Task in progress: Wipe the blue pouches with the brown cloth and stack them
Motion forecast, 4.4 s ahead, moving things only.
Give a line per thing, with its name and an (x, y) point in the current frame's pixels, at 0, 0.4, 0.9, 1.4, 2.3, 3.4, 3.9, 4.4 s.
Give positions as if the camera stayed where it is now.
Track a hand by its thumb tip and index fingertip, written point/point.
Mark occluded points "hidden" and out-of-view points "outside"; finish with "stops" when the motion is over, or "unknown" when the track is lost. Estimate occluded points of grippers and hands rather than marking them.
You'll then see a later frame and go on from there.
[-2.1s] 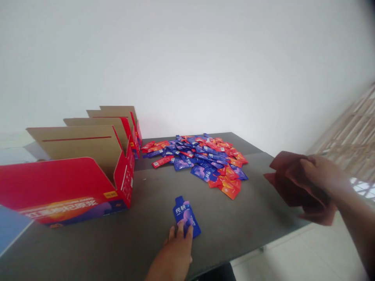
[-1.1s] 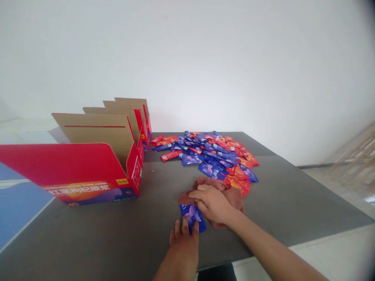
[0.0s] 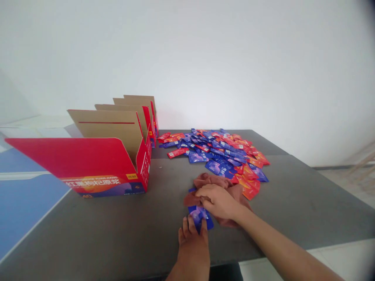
brown cloth: (221, 197) (217, 198) (202, 190) (208, 200) (223, 183) (242, 180) (236, 189) (232, 195)
blue pouch: (200, 212) (198, 212) (180, 199) (179, 198) stops
blue pouch: hidden hidden hidden hidden hidden (201, 184) (202, 195) (201, 203)
left hand: (195, 234)/(202, 219) (196, 236)/(202, 222) (178, 223)/(185, 209) (179, 241)/(190, 214) (176, 251)/(186, 224) (176, 257)/(188, 232) (180, 255)/(192, 228) (207, 247)/(209, 207)
right hand: (203, 201)/(197, 202) (212, 230)/(204, 219) (187, 211)/(185, 203) (195, 205)/(185, 206) (218, 158)/(214, 162) (210, 183)/(198, 181) (205, 203)/(197, 205) (212, 188)/(203, 182)

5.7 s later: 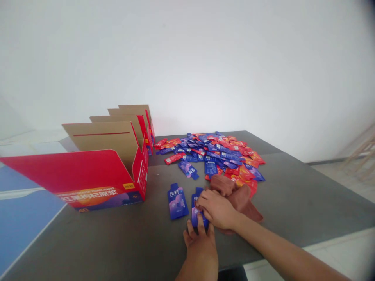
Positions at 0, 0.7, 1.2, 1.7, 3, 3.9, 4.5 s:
brown cloth: (234, 202) (231, 197) (231, 203) (239, 203) hidden (217, 195) (220, 192)
blue pouch: (200, 210) (200, 213) (200, 214) (200, 211) (194, 213) (194, 217) (194, 216)
blue pouch: (188, 169) (188, 169) (188, 169) (188, 169) hidden (194, 163) (194, 163)
left hand: (209, 241)/(211, 223) (206, 240)/(211, 225) (205, 241)/(211, 224) (206, 242)/(212, 225) (193, 243)/(205, 225) (195, 244)/(206, 225) (197, 243)/(205, 227)
right hand: (204, 208)/(200, 208) (200, 202)/(196, 204) (202, 210)/(197, 211) (206, 203)/(203, 199) unknown

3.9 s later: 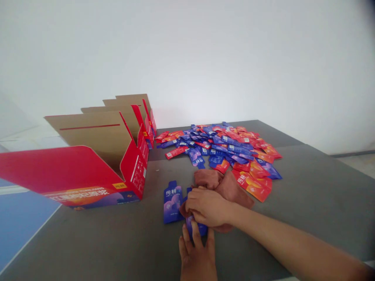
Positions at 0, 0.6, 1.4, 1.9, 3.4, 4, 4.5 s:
brown cloth: (223, 195) (226, 191) (226, 197) (228, 197) (230, 188) stops
left hand: (197, 248)/(209, 227) (199, 247)/(209, 228) (211, 235)/(211, 227) unknown
right hand: (193, 209)/(188, 210) (195, 202)/(192, 204) (202, 215)/(195, 218) (200, 214)/(193, 216) (200, 197)/(196, 198) stops

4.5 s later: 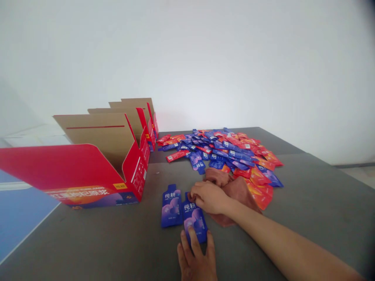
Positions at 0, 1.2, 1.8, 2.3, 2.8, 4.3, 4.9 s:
brown cloth: (231, 194) (229, 196) (228, 199) (226, 203) (227, 203) (229, 193) (230, 193)
right hand: (198, 199)/(194, 201) (195, 205)/(189, 207) (194, 209)/(188, 212) (196, 221)/(187, 225) (199, 221)/(190, 226) (196, 202)/(189, 204) (198, 199)/(191, 201)

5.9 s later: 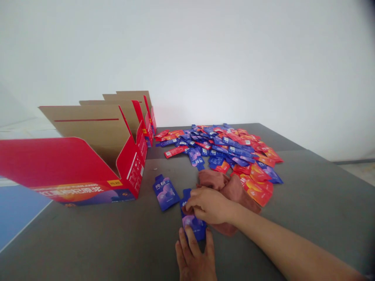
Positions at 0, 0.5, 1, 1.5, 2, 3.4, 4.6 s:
right hand: (195, 209)/(188, 212) (200, 213)/(191, 218) (196, 216)/(187, 219) (196, 206)/(186, 207) (197, 201)/(191, 201) (194, 220)/(190, 221) (197, 209)/(191, 210)

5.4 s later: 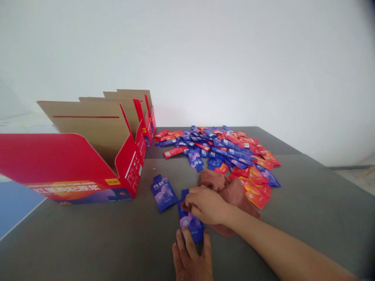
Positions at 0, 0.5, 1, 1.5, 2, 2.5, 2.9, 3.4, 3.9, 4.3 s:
right hand: (192, 207)/(189, 210) (190, 214)/(183, 219) (194, 219)/(186, 225) (196, 213)/(188, 217) (196, 214)/(186, 218) (196, 209)/(188, 213) (194, 198)/(188, 201) (196, 208)/(187, 212) (195, 214)/(186, 219) (195, 217)/(184, 222)

